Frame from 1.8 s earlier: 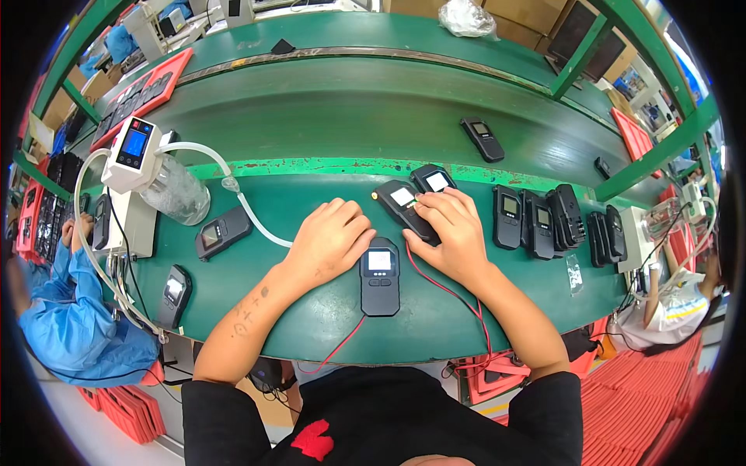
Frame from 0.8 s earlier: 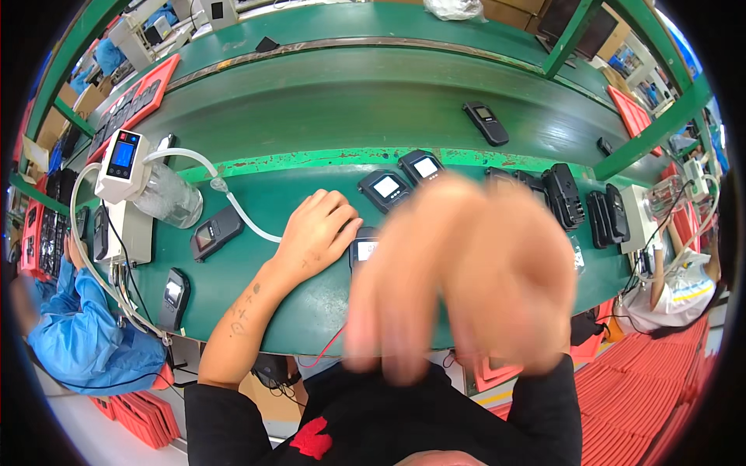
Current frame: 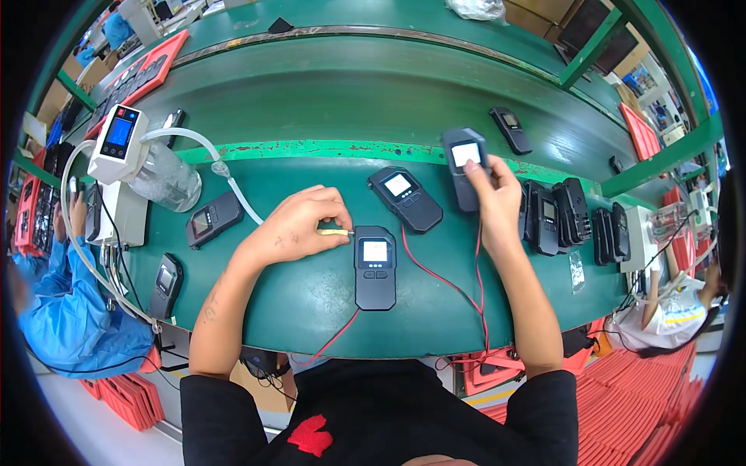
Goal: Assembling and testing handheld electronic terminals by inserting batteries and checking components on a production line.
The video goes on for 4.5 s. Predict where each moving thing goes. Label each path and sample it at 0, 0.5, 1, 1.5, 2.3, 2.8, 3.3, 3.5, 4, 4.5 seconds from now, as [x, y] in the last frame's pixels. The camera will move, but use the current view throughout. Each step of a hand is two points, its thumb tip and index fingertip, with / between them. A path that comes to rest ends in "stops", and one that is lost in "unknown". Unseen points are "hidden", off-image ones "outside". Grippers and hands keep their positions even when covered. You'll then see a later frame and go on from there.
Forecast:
black handheld terminal: [374, 268] [374, 268] [374, 268] [374, 268] [374, 268] [374, 268] [383, 249] [389, 234] [387, 231] [385, 180]
black handheld terminal: [467, 169] [388, 229] [420, 209] [404, 226] [400, 223] [405, 226] [416, 220] stops
clear tube with yellow nozzle: [248, 209] [247, 209] [248, 209] [249, 205] [260, 213] [268, 222] stops
left hand: [343, 242]/[343, 230] [342, 246]/[340, 236] [341, 245]/[339, 238] [337, 247]/[343, 238] [362, 216]/[367, 183] [374, 313]/[399, 236] [384, 285]/[386, 184] [392, 280]/[374, 165] [377, 268]/[381, 169] [390, 226]/[363, 124]
right hand: [464, 164]/[465, 158] [393, 222]/[377, 205] [421, 205]/[417, 198] [412, 222]/[413, 194] [409, 224]/[406, 188] [420, 213]/[424, 176] [392, 271]/[376, 236] [395, 264]/[373, 242] [388, 260]/[370, 245] [404, 246]/[366, 237]

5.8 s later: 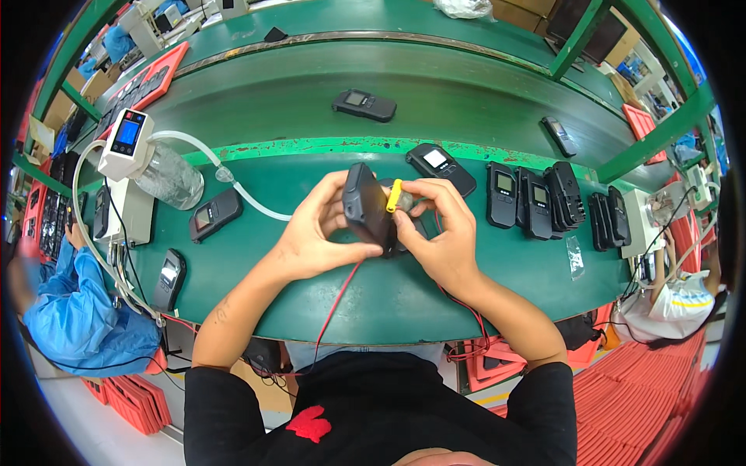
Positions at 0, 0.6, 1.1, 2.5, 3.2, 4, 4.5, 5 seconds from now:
black handheld terminal: [399, 204] [399, 204] [399, 204] [399, 204] [399, 204] [384, 201] [461, 157] [416, 186]
black handheld terminal: [368, 209] [349, 196] [385, 212] [380, 222] [349, 269] [363, 276] stops
clear tube with yellow nozzle: [262, 209] [262, 209] [262, 209] [262, 209] [262, 209] [270, 179] [261, 201] [263, 200]
battery pack with red wire: [399, 197] [391, 221] hidden hidden hidden hidden hidden hidden
left hand: [376, 253]/[368, 175] [377, 241]/[356, 171] [377, 242]/[362, 185] outside [339, 172]/[343, 169] [354, 190]/[352, 180] [356, 193]/[361, 181] [357, 197]/[362, 184]
right hand: [402, 215]/[409, 184] [378, 243]/[390, 190] [379, 244]/[389, 205] [377, 245]/[386, 217] [354, 286]/[360, 265] [401, 204]/[412, 185] [477, 143]/[458, 151] [434, 169]/[411, 179]

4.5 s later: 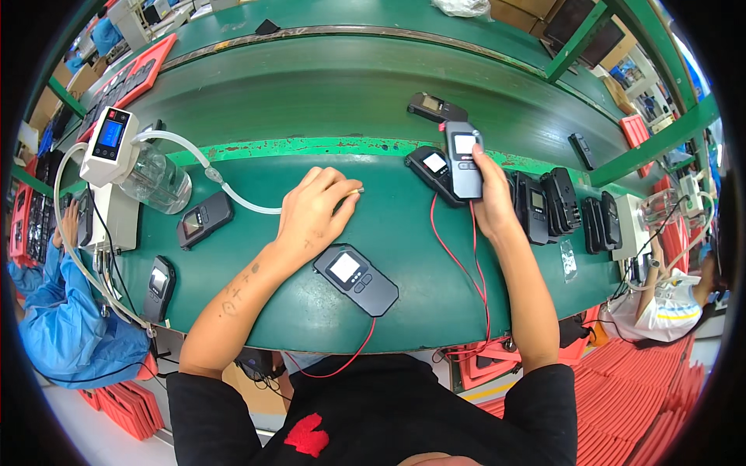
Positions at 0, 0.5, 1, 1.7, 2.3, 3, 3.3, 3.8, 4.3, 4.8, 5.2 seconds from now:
black handheld terminal: [463, 161] [420, 192] [430, 188] [443, 139] [419, 116] stops
black handheld terminal: [513, 196] [513, 196] [513, 196] [513, 196] [509, 211] [366, 187] [370, 217] [360, 230] [398, 214] [430, 176] [425, 182]
battery pack with red wire: hidden hidden hidden [424, 205] [414, 202] [400, 198] hidden hidden hidden hidden hidden
left hand: [352, 196]/[357, 183] [352, 200]/[357, 186] [349, 194]/[353, 177] [390, 90]/[389, 103] [490, 230]/[507, 181] [389, 217]/[380, 165] [402, 243]/[401, 223] [385, 224]/[406, 241] [387, 229]/[388, 210] [350, 203]/[349, 191] [354, 196]/[351, 189]
right hand: [477, 145]/[456, 152] [435, 172]/[409, 181] [428, 169]/[412, 183] [443, 171]/[412, 185] [409, 194]/[414, 176] [408, 209]/[404, 188] [397, 238]/[388, 213] [388, 280]/[379, 226] [405, 234]/[411, 211] [443, 183]/[446, 176] [439, 187]/[445, 180]

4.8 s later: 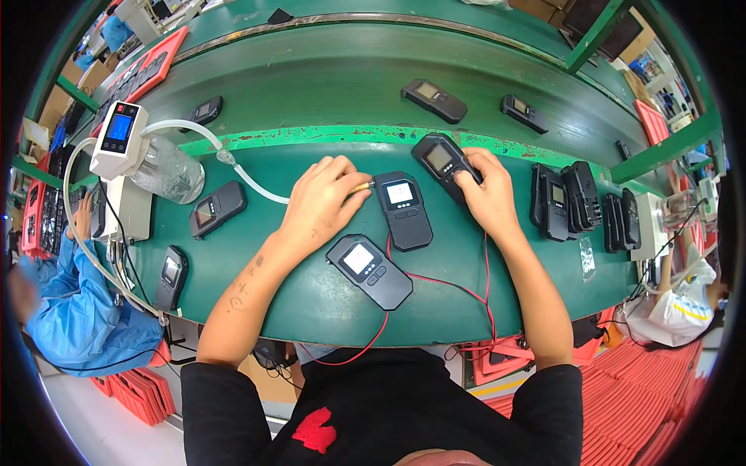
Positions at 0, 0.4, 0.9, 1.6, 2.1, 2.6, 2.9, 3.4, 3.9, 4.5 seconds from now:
black handheld terminal: [402, 210] [402, 210] [402, 210] hidden hidden [385, 210] [405, 192] [391, 178] [374, 107] [374, 107]
black handheld terminal: [369, 271] [369, 271] [369, 271] [407, 218] [405, 213] [364, 261] stops
black handheld terminal: [202, 113] [202, 113] [202, 113] [202, 113] [202, 113] [202, 113] [202, 113] [202, 113] [202, 113] [307, 80]
clear tube with yellow nozzle: [266, 193] [269, 195] [269, 198] [263, 197] [264, 195] [243, 187] [264, 211] stops
battery pack with red wire: hidden hidden hidden hidden hidden hidden hidden [421, 211] [416, 205] [406, 201]
left hand: [365, 193]/[364, 180] [369, 186]/[366, 178] [369, 187]/[364, 179] [367, 181]/[371, 168] [365, 187]/[377, 162] [338, 222]/[353, 218] [358, 194]/[365, 188] [351, 156]/[365, 174] [315, 111]/[319, 89] [309, 105]/[299, 70]
right hand: [462, 174]/[465, 167] [458, 178]/[463, 171] [398, 246]/[392, 208] [397, 258]/[401, 189] [403, 240]/[414, 169] [394, 234]/[409, 179] [403, 221]/[410, 195] [448, 176]/[409, 202] [418, 207]/[409, 185] [411, 215]/[413, 189]

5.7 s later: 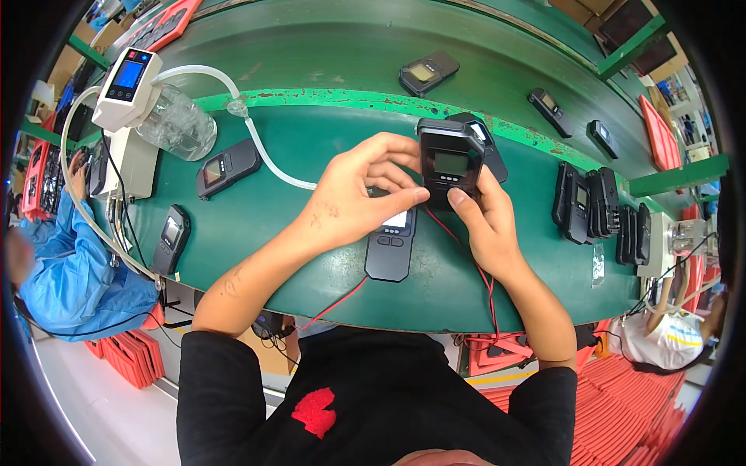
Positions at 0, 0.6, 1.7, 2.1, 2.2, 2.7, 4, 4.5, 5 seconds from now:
black handheld terminal: [485, 146] [485, 146] [485, 146] [485, 146] [485, 146] [480, 151] [440, 178] [428, 192] [430, 190]
black handheld terminal: [450, 161] [423, 163] [430, 166] [440, 164] [467, 150] stops
clear tube with yellow nozzle: [276, 170] [276, 170] [276, 170] [276, 170] [276, 170] [264, 153] stops
left hand: [425, 195]/[417, 154] [416, 173]/[407, 137] [409, 174]/[402, 127] [408, 176]/[403, 159] [401, 173]/[396, 161] [362, 197]/[363, 185] [361, 194]/[358, 184] [363, 198]/[358, 188] [372, 186]/[385, 169]
right hand: [447, 195]/[446, 169] [439, 192]/[439, 164] [434, 193]/[442, 157] [450, 186]/[456, 150] [460, 175]/[469, 141] [473, 156]/[488, 141] [438, 189]/[443, 165] [430, 197]/[430, 186] [431, 192]/[436, 167]

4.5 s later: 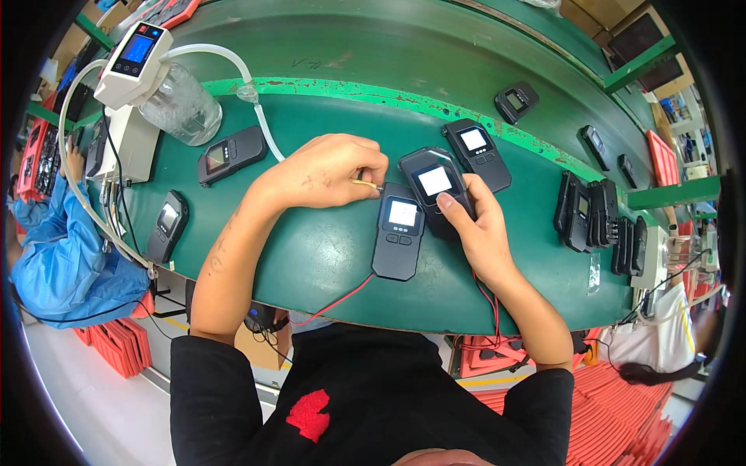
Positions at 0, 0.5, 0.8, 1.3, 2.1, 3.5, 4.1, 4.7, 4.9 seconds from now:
black handheld terminal: [399, 231] [399, 231] [399, 231] [399, 231] [399, 231] [436, 202] [410, 237] [459, 36] [459, 36]
black handheld terminal: [438, 192] [441, 191] [444, 188] [443, 190] [439, 185] hidden [464, 189] stops
clear tube with yellow nozzle: [272, 144] [273, 146] [283, 150] [282, 152] [280, 158] [288, 165] stops
battery pack with red wire: hidden hidden hidden hidden hidden hidden [432, 276] [400, 241] [395, 249]
left hand: [371, 195]/[366, 185] [382, 183]/[395, 167] [399, 175]/[413, 155] [393, 172]/[414, 151] [393, 166]/[407, 146] [420, 174]/[432, 136] [409, 165]/[411, 183] [452, 141]/[449, 119] [554, 232]/[553, 184]
right hand: [440, 198]/[440, 187] [441, 193]/[446, 168] [445, 192]/[455, 162] [445, 193]/[456, 161] [444, 202]/[455, 160] [443, 224]/[438, 180] [448, 228]/[406, 246] [412, 251]/[379, 216] [406, 250]/[378, 221]

